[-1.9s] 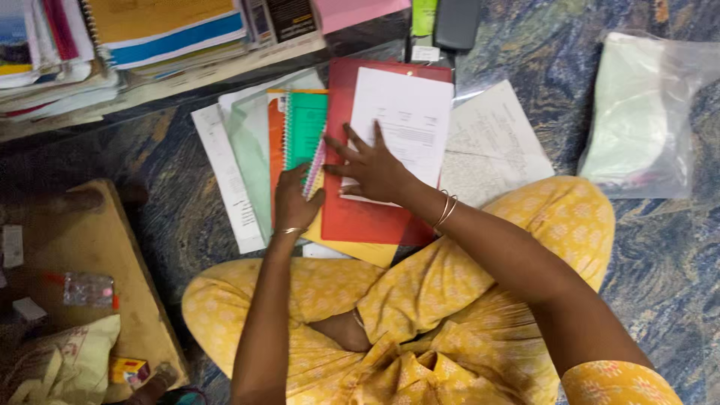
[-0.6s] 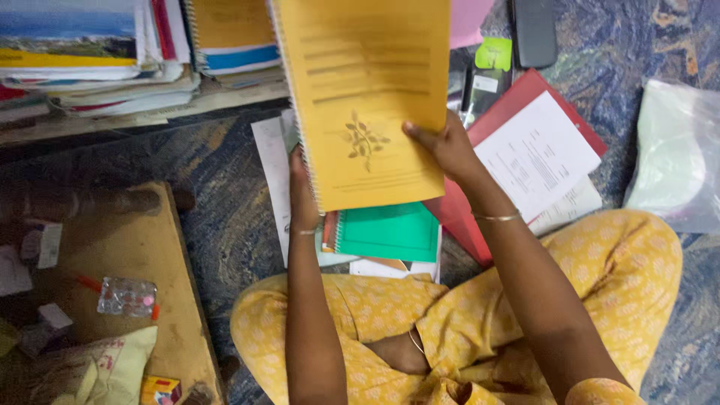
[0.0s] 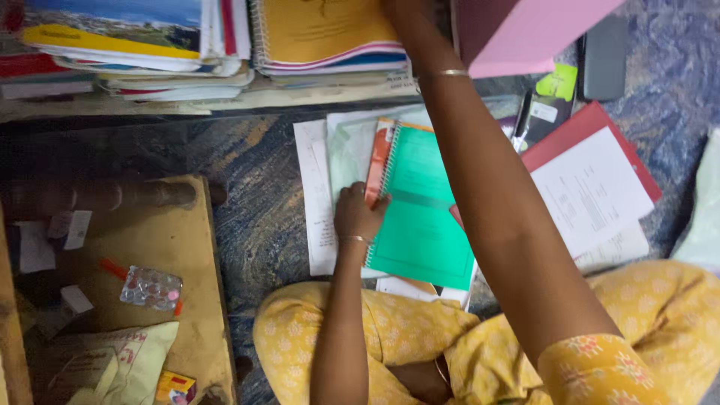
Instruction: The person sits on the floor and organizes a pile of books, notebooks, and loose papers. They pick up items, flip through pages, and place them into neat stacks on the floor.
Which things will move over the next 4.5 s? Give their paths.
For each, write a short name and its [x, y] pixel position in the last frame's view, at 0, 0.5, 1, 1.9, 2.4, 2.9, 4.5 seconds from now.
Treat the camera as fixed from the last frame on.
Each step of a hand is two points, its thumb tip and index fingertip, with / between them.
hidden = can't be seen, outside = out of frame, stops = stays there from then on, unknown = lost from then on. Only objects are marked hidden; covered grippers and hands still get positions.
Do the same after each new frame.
yellow spiral notebook: [379, 87] [332, 47] [332, 47] hidden hidden hidden hidden
green and orange spiral notebooks: [419, 205] [431, 210] [429, 162] [354, 97] [307, 56] [307, 56] hidden
pale green plastic document sleeve: [351, 152] [351, 152] [351, 152] [351, 152] [351, 152] [395, 198] [324, 67]
left hand: [387, 200]/[363, 192] [399, 202]/[382, 181] [359, 202]/[351, 178] [315, 182]/[329, 163] [344, 178]/[333, 169] [366, 209]/[328, 186] [365, 201]/[328, 182]

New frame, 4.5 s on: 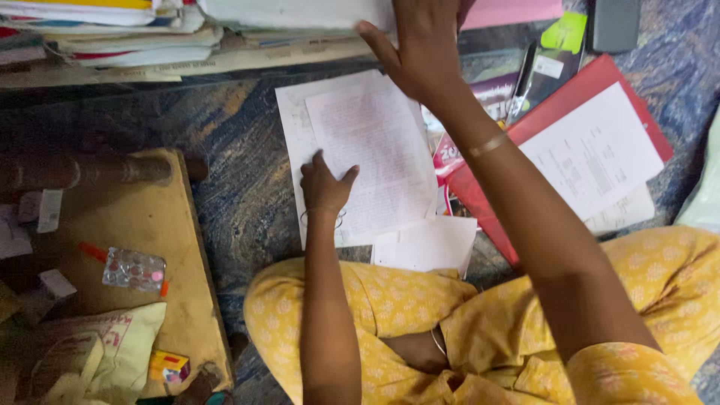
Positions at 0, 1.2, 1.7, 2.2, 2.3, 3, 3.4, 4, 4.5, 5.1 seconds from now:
red plastic folder: [560, 158] [580, 165] [592, 162] [608, 162] [612, 158] [625, 162] [625, 162] [625, 162] [625, 162] [595, 159]
folded printed exam paper: [591, 152] [599, 166] [609, 166] [624, 167] [628, 162] [642, 169] [642, 169] [642, 169] [642, 169] [610, 163]
pale green plastic document sleeve: [298, 11] hidden hidden outside stops
handwritten sheet of paper: [371, 158] [192, 172] [335, 165] [325, 157] stops
magenta GK guide book: [467, 129] [467, 129] [467, 129] [466, 142] [474, 138] [369, 67] [367, 32] outside outside outside
small folded white paper: [428, 247] [428, 247] [428, 247] [428, 247] [428, 247] [428, 247] [428, 247] [428, 247] [458, 222] [460, 191]
left hand: [355, 169]/[315, 151] [234, 171]/[237, 151] [310, 159]/[270, 137] [450, 182]/[430, 149] [450, 179]/[442, 150] [275, 148]/[266, 102] [236, 126]/[265, 86] [416, 187]/[404, 147] [430, 203]/[432, 181] [407, 165]/[398, 133]
right hand: [367, 32]/outside [451, 216]/[439, 173] [468, 193]/[467, 159] [488, 170]/[486, 145] [490, 170]/[487, 140] [437, 74]/[432, 48] outside [457, 133]/[459, 97] [629, 134]/[652, 120] [646, 111]/[705, 115]

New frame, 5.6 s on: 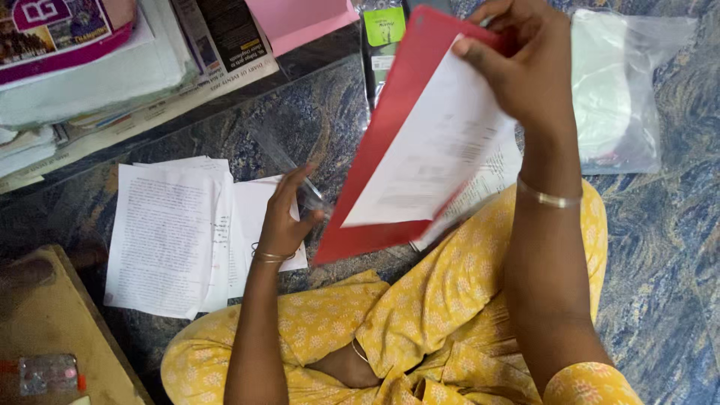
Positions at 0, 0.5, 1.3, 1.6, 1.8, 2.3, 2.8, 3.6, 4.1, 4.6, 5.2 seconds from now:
red plastic folder: [411, 141] [357, 167] [179, 114] [207, 118] [202, 147] [16, 232] [25, 216] [30, 207] [81, 188] [77, 170] [23, 186]
folded printed exam paper: [433, 141] [334, 120] [223, 96] [245, 106] [245, 148] [31, 217] [15, 201] [20, 186] [66, 175] [85, 155] [287, 168]
bundle of handwritten notes: [478, 189] [478, 189] [447, 168] [442, 163] [457, 153] [322, 123] [211, 82] hidden hidden hidden hidden
left hand: [323, 207]/[312, 171] [293, 231]/[298, 188] [235, 196]/[225, 189] [234, 199]/[230, 193] [210, 234]/[204, 217] [57, 326]/[34, 294] [36, 310]/[28, 276] [34, 287]/[28, 255] [86, 252]/[57, 226] [74, 252]/[55, 224] [17, 281]/outside
right hand: [465, 51]/[483, 38] [330, 213]/[364, 144] [487, 140]/[502, 119] [480, 128]/[491, 112] [498, 125]/[501, 109] [372, 94]/[365, 94] [249, 90]/[246, 75] [77, 83]/[89, 71] [190, 212]/[205, 180] [216, 153]/[213, 151] [348, 157]/[353, 159]

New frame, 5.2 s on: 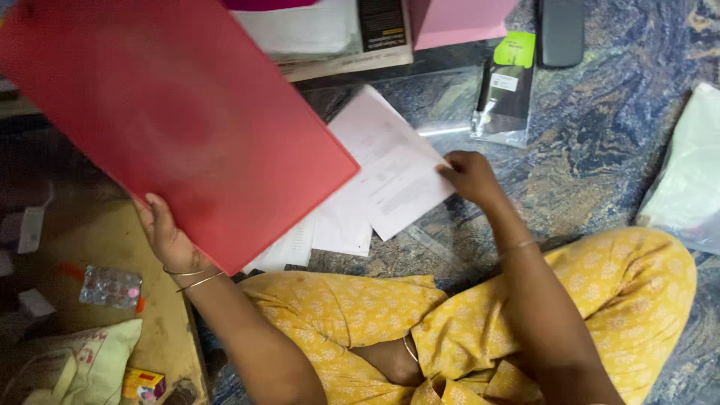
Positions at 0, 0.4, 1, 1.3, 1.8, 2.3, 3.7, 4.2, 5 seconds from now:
red plastic folder: [174, 113] [204, 71] [230, 11] [244, 17] stops
folded printed exam paper: [385, 163] [380, 161] [381, 165] [386, 148] [413, 179] [392, 171] [389, 174] [362, 179] [356, 177]
plastic packet with green label: [505, 88] [505, 88] [505, 88] [505, 88] [505, 88] [505, 88] [505, 88] [498, 96] [414, 109]
left hand: [152, 197]/[135, 163] [146, 131]/[134, 101] outside [215, 27]/[198, 3] [338, 197]/[332, 184] [313, 221]/[297, 214] [354, 180]/[332, 155] [335, 186]/[298, 157] [349, 176]/[336, 158]
right hand: [439, 168]/[440, 171] [421, 173]/[433, 175] [430, 172]/[425, 164] [438, 162]/[431, 158] [449, 153]/[464, 161] [477, 147]/[466, 148] [426, 161]/[427, 141] [469, 152]/[501, 130] [447, 150]/[453, 132]

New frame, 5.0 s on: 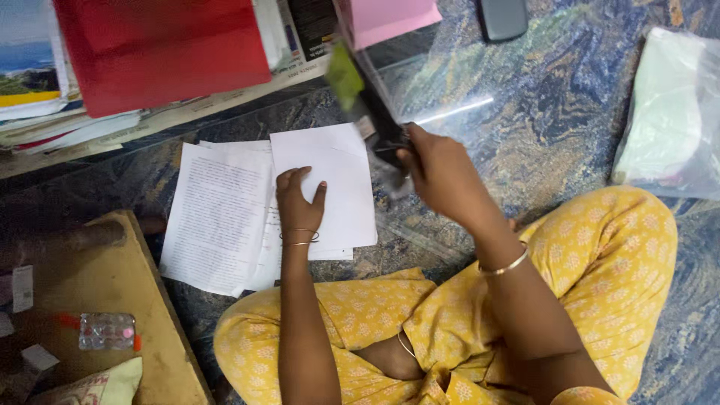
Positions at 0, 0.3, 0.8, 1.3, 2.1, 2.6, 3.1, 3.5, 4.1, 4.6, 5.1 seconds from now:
folded printed exam paper: [324, 186] [324, 186] [324, 186] [324, 186] [324, 186] [324, 186] [324, 186] [316, 196] [275, 196] [277, 187] [264, 188]
plastic packet with green label: [366, 113] [341, 26] hidden hidden hidden hidden hidden hidden hidden hidden hidden
dark grey calculator: [503, 19] [503, 19] [503, 19] outside [338, 62] hidden hidden hidden hidden hidden hidden
clear plastic ruler: hidden hidden hidden hidden hidden hidden hidden hidden [331, 153] [331, 157] [350, 151]
clear plastic ruler: [411, 236] [411, 236] [411, 236] [411, 236] [411, 236] [411, 236] [411, 236] [387, 231] [362, 201] [340, 174] [357, 171]
left hand: [323, 185]/[309, 169] [326, 187]/[312, 171] [329, 188]/[316, 173] [332, 190]/[319, 175] [331, 190]/[319, 175] [335, 190]/[323, 176] [353, 200]/[329, 164] [370, 215]/[333, 170] [309, 191]/[274, 175] [314, 192]/[280, 175] [374, 192]/[378, 195]
right hand: [402, 148]/[405, 130] [353, 77]/[360, 23] [291, 1]/outside [482, 35]/outside [340, 121]/[359, 48] unknown

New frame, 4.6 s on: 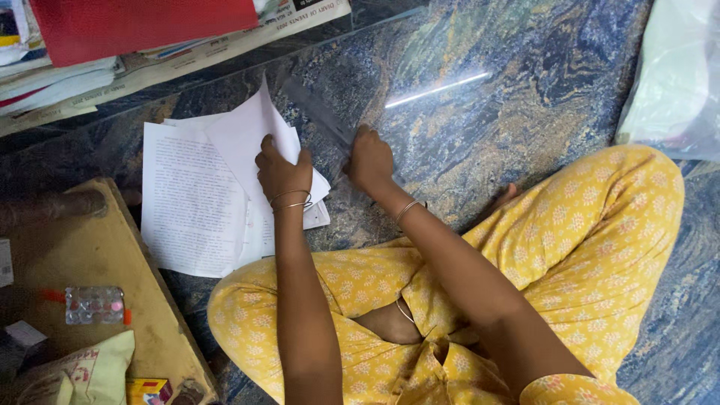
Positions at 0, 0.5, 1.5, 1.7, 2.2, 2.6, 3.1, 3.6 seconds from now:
clear plastic ruler: [321, 116] [342, 104] [366, 117] [361, 119] [367, 130] [340, 206] hidden hidden
clear plastic ruler: [332, 133] [349, 124] [364, 146] [359, 146] [353, 135] [335, 211] hidden hidden
clear plastic bag with pale green contents: [677, 77] [677, 77] [676, 98] [536, 93] [495, 129] [485, 129] [472, 119] [470, 119]
left hand: [304, 154]/[267, 137] [368, 149]/[373, 154] [382, 149]/[377, 152] [376, 147]/[372, 151] [345, 157]/[344, 169] [349, 202]/[338, 199] [385, 175]/[381, 164] [364, 174]/[351, 169]
right hand: [349, 165]/[363, 144] [372, 180]/[375, 149] [618, 126]/[614, 125] [556, 154]/[554, 148] [408, 159]/[440, 125] [416, 144]/[418, 140] [416, 156]/[409, 143] [397, 163]/[400, 159]

